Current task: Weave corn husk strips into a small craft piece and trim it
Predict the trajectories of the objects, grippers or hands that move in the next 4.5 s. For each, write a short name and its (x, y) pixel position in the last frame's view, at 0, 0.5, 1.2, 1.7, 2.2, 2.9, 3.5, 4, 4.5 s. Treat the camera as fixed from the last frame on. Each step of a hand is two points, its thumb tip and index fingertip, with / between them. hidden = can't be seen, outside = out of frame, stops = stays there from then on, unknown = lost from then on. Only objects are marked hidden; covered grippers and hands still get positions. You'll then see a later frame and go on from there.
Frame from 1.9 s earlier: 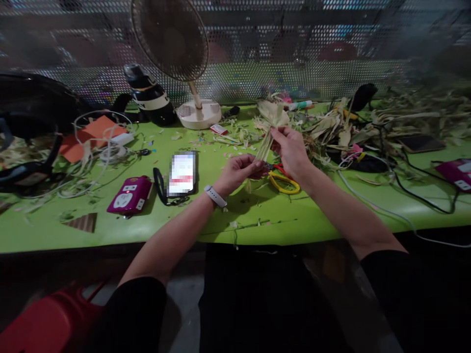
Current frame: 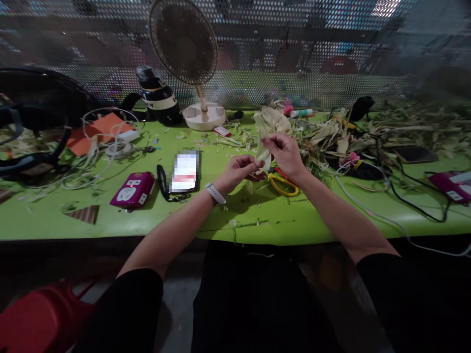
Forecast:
pale corn husk strip: (263, 150) (253, 149) (250, 149) (242, 145) (234, 150) (237, 144) (249, 132) (238, 147) (234, 148)
left hand: (266, 164)/(258, 168) (260, 158)/(254, 163) (259, 161)/(254, 164) (252, 151)/(251, 156) (250, 153)/(249, 153) (225, 137)/(228, 142) (200, 128)/(219, 136) (246, 146)/(246, 150) (237, 141)/(230, 152)
right hand: (263, 140)/(267, 148) (255, 157)/(260, 157) (259, 156)/(255, 159) (256, 157)/(254, 155) (259, 158)/(258, 156) (262, 151)/(255, 149) (272, 138)/(269, 137) (257, 152)/(256, 154) (246, 160)/(253, 161)

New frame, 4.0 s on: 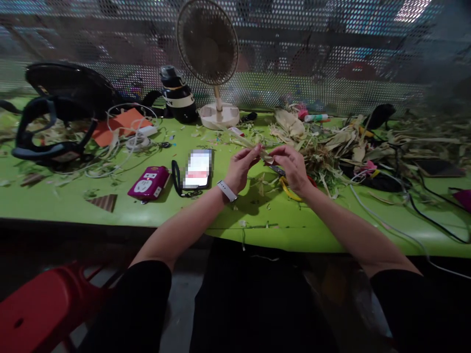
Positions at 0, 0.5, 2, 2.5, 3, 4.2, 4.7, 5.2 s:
pale corn husk strip: (252, 148) (249, 149) (247, 142) (238, 154) (225, 152) (236, 157) (240, 158) (258, 154)
red and yellow handled scissors: (288, 184) (288, 184) (288, 184) (291, 177) (291, 166) (279, 174) (286, 167) (292, 180)
left hand: (262, 148)/(260, 151) (252, 142)/(244, 152) (260, 151)/(255, 150) (258, 149)/(252, 148) (248, 142)/(244, 142) (253, 148)/(249, 150) (259, 150)/(254, 153) (272, 162)/(270, 163)
right hand: (271, 154)/(270, 156) (259, 161)/(266, 163) (294, 176)/(295, 177) (297, 189)/(300, 185) (286, 179)/(295, 178) (272, 185)/(279, 181) (280, 171)/(288, 178) (282, 174)/(273, 166)

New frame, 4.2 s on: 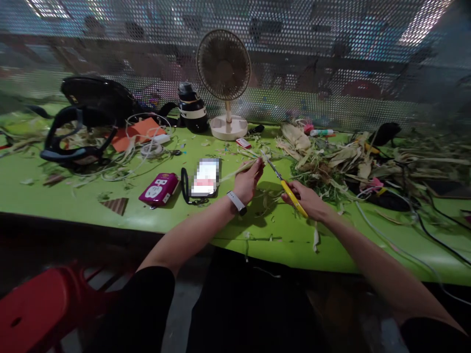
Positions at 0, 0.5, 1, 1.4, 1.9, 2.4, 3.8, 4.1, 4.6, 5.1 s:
pale corn husk strip: (244, 168) (248, 169) (266, 166) (266, 165) (283, 170) (295, 172) (289, 170) (291, 168) stops
red and yellow handled scissors: (286, 186) (292, 180) (299, 193) stops
left hand: (260, 160)/(257, 161) (267, 162)/(261, 164) (280, 175)/(276, 176) (279, 174)/(269, 180) (290, 187)/(276, 187) (289, 197)/(277, 192) (288, 193)/(288, 178) (287, 193)/(287, 177) (287, 191)/(288, 172) (288, 193)/(289, 176)
right hand: (278, 197)/(284, 193) (287, 183)/(293, 191) (288, 187)/(280, 179) (284, 187)/(278, 187) (282, 179)/(287, 177) (295, 167)/(294, 172) (293, 172)/(293, 169) (293, 174)/(296, 170) (293, 170)/(298, 168) (288, 176)/(293, 172)

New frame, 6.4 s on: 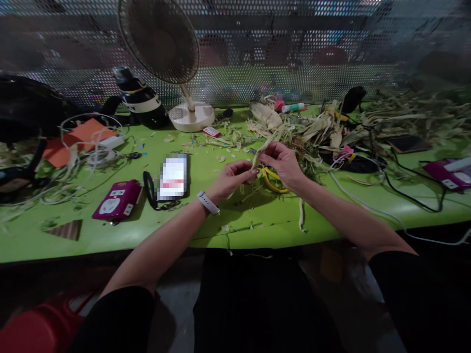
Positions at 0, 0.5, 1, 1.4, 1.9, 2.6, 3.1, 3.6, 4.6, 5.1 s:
pale corn husk strip: (261, 151) (257, 153) (258, 154) (260, 154) (231, 144) (223, 133) (229, 143) (233, 148) (249, 158) (246, 151)
red and yellow handled scissors: (271, 176) (271, 176) (271, 176) (271, 176) (271, 169) (275, 157) (270, 160) (276, 155) (278, 160) (278, 160)
left hand: (258, 171)/(257, 169) (253, 160)/(247, 165) (257, 165)/(251, 170) (259, 169)/(257, 165) (233, 146)/(231, 152) (222, 140)/(221, 147) (229, 144)/(229, 151) (238, 151)/(236, 154) (251, 160)/(253, 161) (254, 162)/(252, 168)
right hand: (258, 158)/(264, 154) (254, 159)/(259, 158) (257, 158)/(261, 157) (263, 149)/(268, 149) (270, 175)/(277, 171) (274, 164)/(281, 163) (265, 174)/(271, 166) (272, 160)/(283, 156) (258, 173)/(250, 172) (257, 171)/(255, 172)

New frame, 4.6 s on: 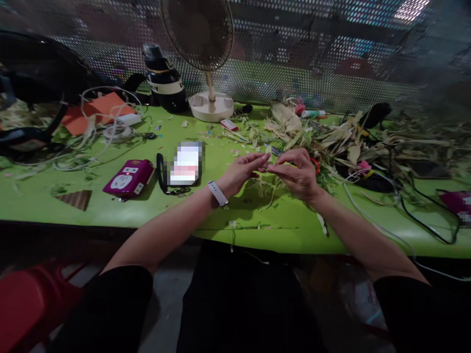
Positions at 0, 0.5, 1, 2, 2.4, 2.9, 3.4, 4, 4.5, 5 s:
pale corn husk strip: (267, 157) (267, 149) (271, 154) (281, 173) (271, 174) (261, 147) (266, 153) (262, 148) (266, 150) (265, 151)
left hand: (269, 159)/(270, 161) (272, 162)/(268, 168) (270, 164)/(269, 165) (276, 174)/(272, 177) (268, 165)/(265, 162) (269, 159)/(264, 161) (273, 166)/(266, 170) (272, 162)/(269, 165) (274, 171)/(273, 166) (274, 171)/(267, 165)
right hand: (274, 173)/(267, 171) (274, 171)/(271, 171) (275, 172)/(272, 166) (282, 158)/(283, 170) (279, 180)/(281, 181) (271, 164)/(271, 170) (274, 173)/(270, 171) (273, 166)/(274, 168) (274, 165)/(280, 156) (274, 167)/(278, 166)

